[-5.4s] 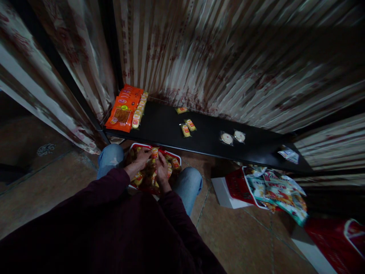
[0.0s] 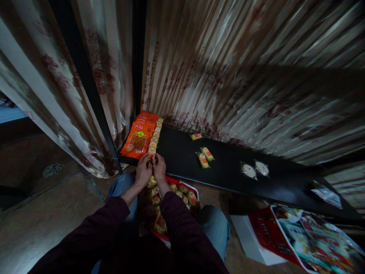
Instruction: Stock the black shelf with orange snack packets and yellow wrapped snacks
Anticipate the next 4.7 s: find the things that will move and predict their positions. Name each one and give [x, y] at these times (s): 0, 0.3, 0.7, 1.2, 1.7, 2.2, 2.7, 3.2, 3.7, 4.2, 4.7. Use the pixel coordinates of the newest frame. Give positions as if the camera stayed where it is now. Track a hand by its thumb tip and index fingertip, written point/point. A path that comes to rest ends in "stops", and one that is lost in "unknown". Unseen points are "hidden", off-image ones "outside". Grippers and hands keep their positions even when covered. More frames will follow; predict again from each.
left hand: [149, 163]/[152, 156] [149, 163]/[152, 155] [147, 165]/[152, 155] [149, 167]/[152, 156] [149, 168]/[151, 156] [148, 173]/[152, 160] [150, 171]/[153, 159] [153, 167]/[153, 155] [154, 167]/[154, 155] [165, 196]/[172, 189] [159, 197]/[161, 190]
right hand: [153, 158]/[155, 154] [153, 158]/[155, 153] [153, 157]/[155, 152] [154, 159]/[154, 153] [154, 162]/[156, 155] [157, 168]/[159, 161] [159, 158]/[160, 152] [154, 148]/[156, 143] [156, 155]/[160, 150] [173, 193]/[173, 186] [166, 203]/[167, 194]

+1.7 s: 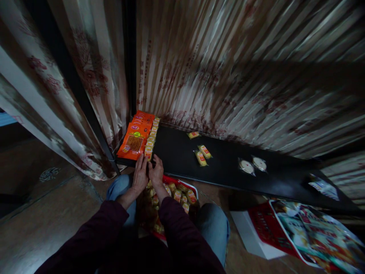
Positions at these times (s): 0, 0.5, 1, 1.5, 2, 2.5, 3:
left hand: [146, 168]/[148, 156] [146, 174]/[149, 160] [148, 171]/[150, 159] [150, 167]/[150, 155] [151, 167]/[151, 155] [163, 195]/[170, 188] [158, 197]/[160, 190]
right hand: [151, 162]/[154, 155] [155, 168]/[156, 161] [156, 158]/[157, 152] [151, 148]/[153, 143] [153, 155]/[157, 150] [172, 192]/[171, 185] [165, 203]/[166, 193]

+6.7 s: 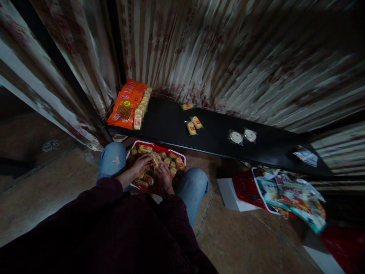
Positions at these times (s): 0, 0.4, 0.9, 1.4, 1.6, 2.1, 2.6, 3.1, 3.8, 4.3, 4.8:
yellow wrapped snack with red label: [156, 161] [156, 163] [156, 161] [154, 159] [155, 160] [157, 163] [160, 165] [163, 160] [163, 154] [162, 146] [161, 132]
left hand: [154, 158]/[152, 156] [155, 158]/[152, 157] [154, 158]/[152, 156] [154, 158]/[154, 155] [155, 158]/[155, 154] [156, 159]/[154, 157] [160, 157]/[156, 157] [160, 161]/[160, 158] [159, 161]/[163, 151] [157, 153]/[159, 148] [155, 138]/[157, 135]
right hand: [161, 165]/[160, 161] [160, 165]/[158, 163] [158, 167]/[161, 160] [155, 168]/[155, 163] [156, 169]/[155, 165] [163, 168]/[161, 165] [158, 168]/[161, 162] [164, 167]/[167, 162] [165, 161]/[166, 156] [162, 153]/[165, 148] [161, 138]/[163, 134]

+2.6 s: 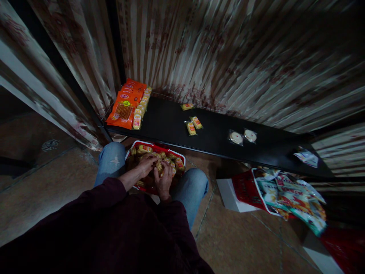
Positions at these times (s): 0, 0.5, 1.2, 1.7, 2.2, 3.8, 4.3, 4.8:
yellow wrapped snack with red label: [159, 165] [162, 160] [162, 153] [160, 144] [159, 130] [158, 92] [156, 91] [155, 90]
left hand: [159, 158]/[155, 157] [159, 162]/[159, 158] [158, 162]/[162, 152] [156, 153]/[159, 148] [155, 138]/[157, 135] [161, 97]/[163, 98] [159, 97]/[161, 100] [158, 96]/[160, 98]
right hand: [157, 169]/[160, 162] [163, 168]/[166, 162] [164, 161]/[166, 157] [161, 153]/[164, 148] [160, 138]/[163, 134] [161, 100]/[161, 98] [160, 101]/[160, 98] [158, 99]/[158, 95]

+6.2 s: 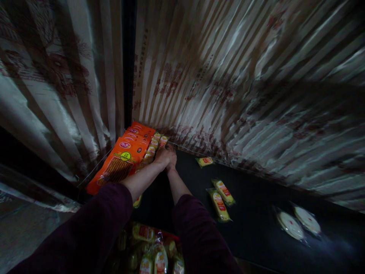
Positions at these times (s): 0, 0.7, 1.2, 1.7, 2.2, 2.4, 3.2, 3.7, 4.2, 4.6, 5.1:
yellow wrapped snack with red label: [144, 233] [144, 233] [144, 233] [144, 233] [144, 233] [144, 233] [142, 245] [153, 257] [153, 270] [151, 270] [153, 265]
right hand: [165, 152]/[166, 146] [166, 168]/[161, 162] [167, 196]/[159, 189] [156, 239]/[153, 216] outside/[160, 260] outside/[157, 250] [154, 254]/[154, 231] [161, 268]/[164, 244] unknown

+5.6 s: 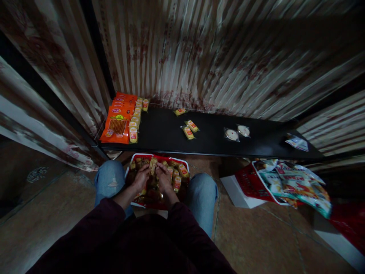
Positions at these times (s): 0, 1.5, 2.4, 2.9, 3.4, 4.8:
yellow wrapped snack with red label: [153, 165] [152, 166] [155, 165] [156, 165] [158, 162] [155, 125]
left hand: [151, 169]/[152, 166] [150, 168]/[150, 165] [154, 167]/[152, 168] [155, 170]/[153, 169] [155, 167]/[154, 165] [152, 132]/[154, 128]
right hand: [157, 168]/[157, 164] [154, 168]/[154, 165] [159, 169]/[157, 166] [158, 170]/[159, 166] [160, 169]/[161, 164] [157, 131]/[157, 128]

